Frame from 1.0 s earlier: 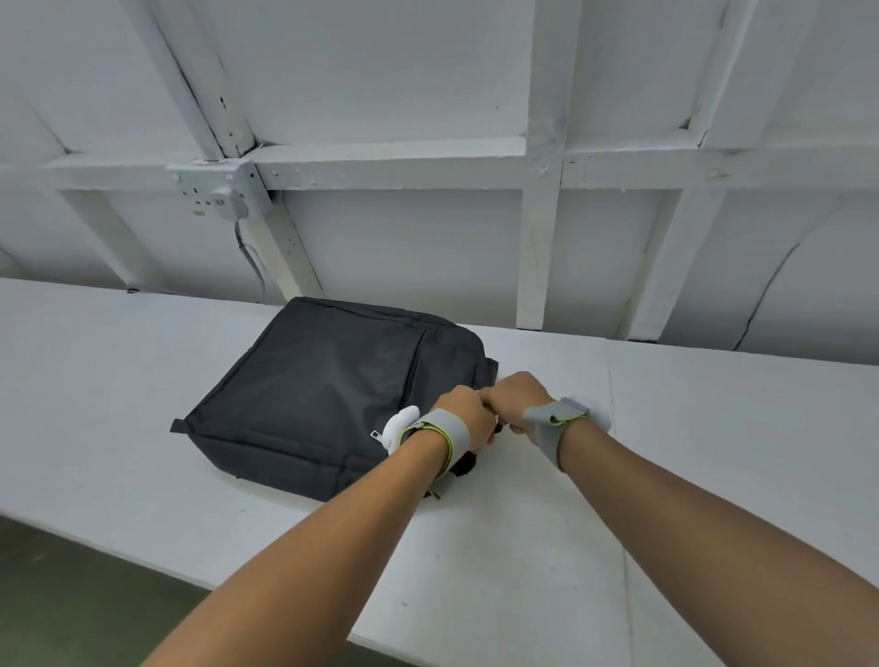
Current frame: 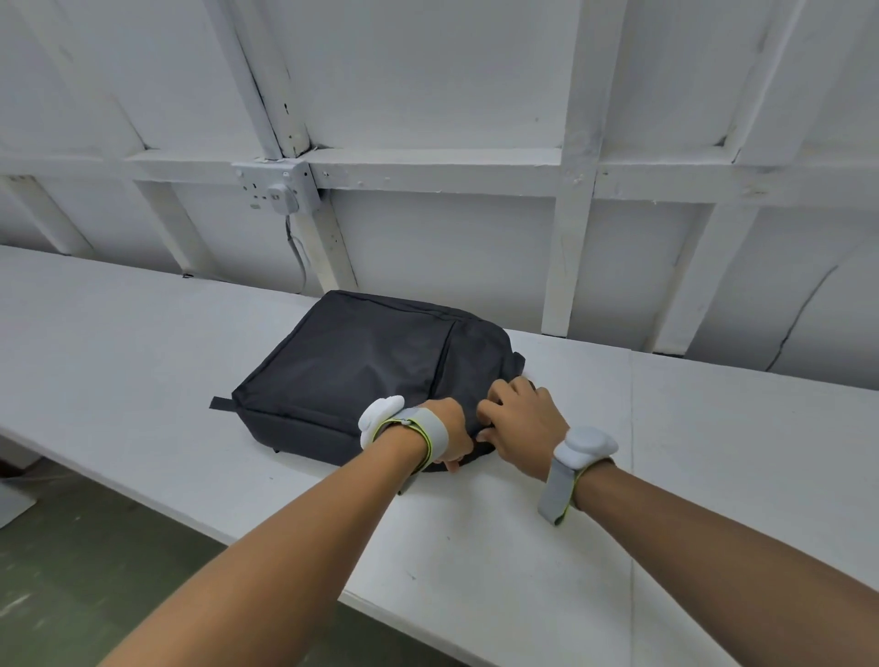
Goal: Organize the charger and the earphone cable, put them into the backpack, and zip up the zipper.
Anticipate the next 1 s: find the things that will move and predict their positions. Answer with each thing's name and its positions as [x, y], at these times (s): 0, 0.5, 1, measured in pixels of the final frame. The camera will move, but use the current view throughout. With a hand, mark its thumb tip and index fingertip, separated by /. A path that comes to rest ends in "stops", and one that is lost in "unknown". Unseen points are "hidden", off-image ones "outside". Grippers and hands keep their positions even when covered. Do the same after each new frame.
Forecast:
left hand: [458, 440]/[456, 462] [364, 448]/[362, 457] [473, 450]/[452, 408]
right hand: [482, 433]/[490, 419] [491, 423]/[500, 417] [501, 412]/[504, 415]

